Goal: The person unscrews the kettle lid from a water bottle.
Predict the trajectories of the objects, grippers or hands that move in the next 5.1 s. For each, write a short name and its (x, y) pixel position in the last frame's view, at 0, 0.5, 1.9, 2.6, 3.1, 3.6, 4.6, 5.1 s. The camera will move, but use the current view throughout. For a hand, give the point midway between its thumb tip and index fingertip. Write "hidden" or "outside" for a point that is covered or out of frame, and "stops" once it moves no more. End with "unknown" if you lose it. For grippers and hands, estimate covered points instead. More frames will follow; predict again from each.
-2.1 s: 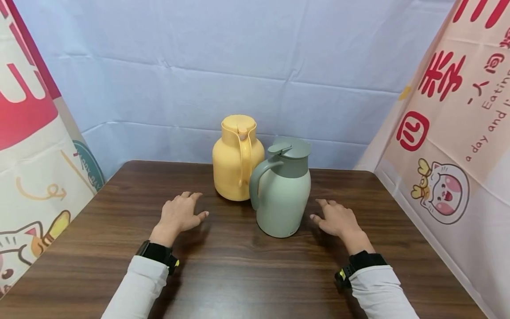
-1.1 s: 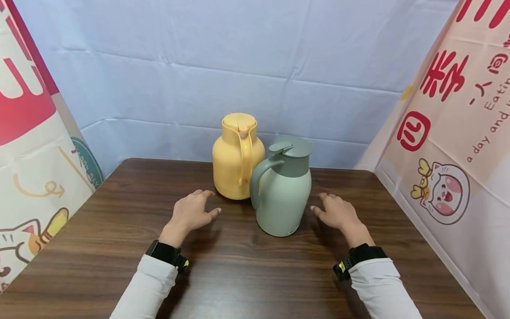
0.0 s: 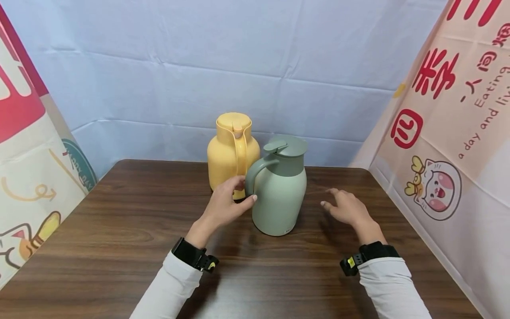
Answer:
green thermos kettle: (279, 192) (279, 192) (277, 196) (268, 204) (263, 207) stops
green kettle lid with white stopper: (287, 145) (286, 145) (283, 148) (274, 156) (268, 159) stops
left hand: (259, 189) (265, 185) (259, 188) (245, 196) (238, 198) (233, 199) stops
right hand: (330, 196) (343, 201) (332, 196) (322, 184) (315, 177) (309, 170) (293, 157) (271, 157)

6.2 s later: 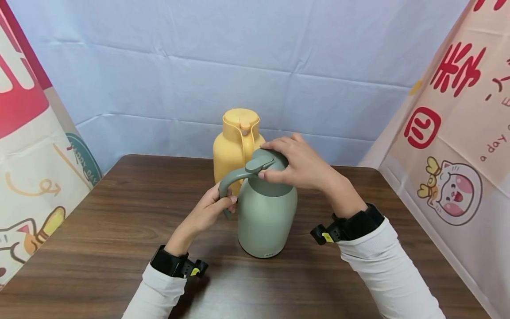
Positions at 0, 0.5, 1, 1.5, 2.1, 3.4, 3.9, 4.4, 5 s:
right hand: (268, 162) (258, 168) (260, 176) (270, 175) (295, 172) (303, 164) (305, 156) (303, 149) (293, 141)

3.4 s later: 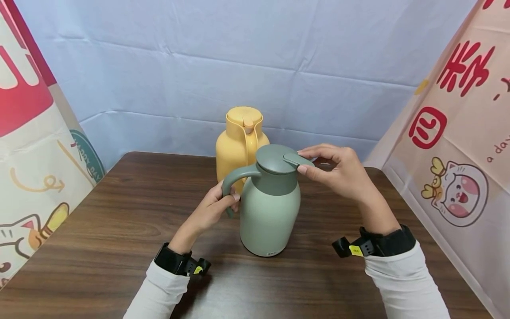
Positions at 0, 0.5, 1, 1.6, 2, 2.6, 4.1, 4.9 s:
right hand: (307, 164) (309, 155) (307, 149) (297, 140) (284, 137) (271, 144) (266, 159) (270, 165)

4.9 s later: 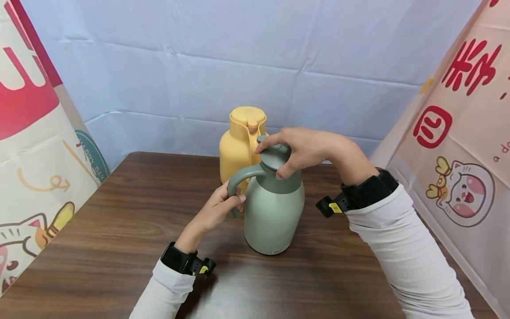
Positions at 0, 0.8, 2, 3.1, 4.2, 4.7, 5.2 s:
green kettle lid with white stopper: (278, 155) (279, 156) (278, 155) (279, 153) (309, 148) (328, 155) (333, 171)
right hand: (274, 165) (285, 167) (271, 155) (276, 156) (304, 146) (318, 151) (328, 175)

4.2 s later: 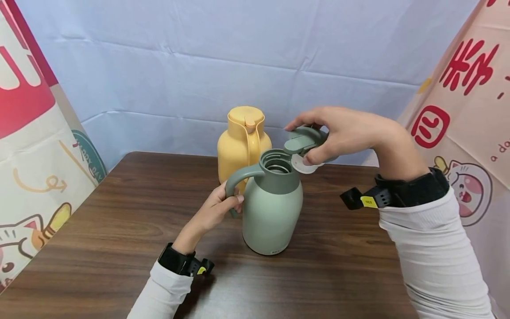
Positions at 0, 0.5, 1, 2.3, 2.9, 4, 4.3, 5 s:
green kettle lid with white stopper: (307, 148) (326, 155) (331, 171) (331, 202) (329, 213) (332, 212) (331, 213) (331, 219)
right hand: (302, 146) (316, 151) (326, 175) (331, 209) (328, 212) (338, 209) (341, 212) (341, 222)

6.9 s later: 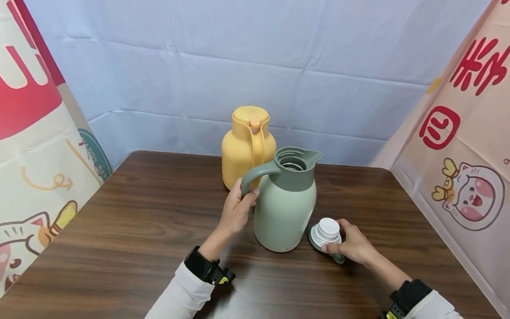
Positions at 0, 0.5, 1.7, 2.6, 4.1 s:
green thermos kettle: (285, 205) (309, 190) (347, 178) stops
green kettle lid with white stopper: (327, 236) (346, 233) (381, 230) (380, 229) (382, 232)
left hand: (262, 190) (292, 182) (343, 173) (338, 177) (258, 207)
right hand: (331, 236) (354, 231) (390, 229) (385, 215) (332, 220)

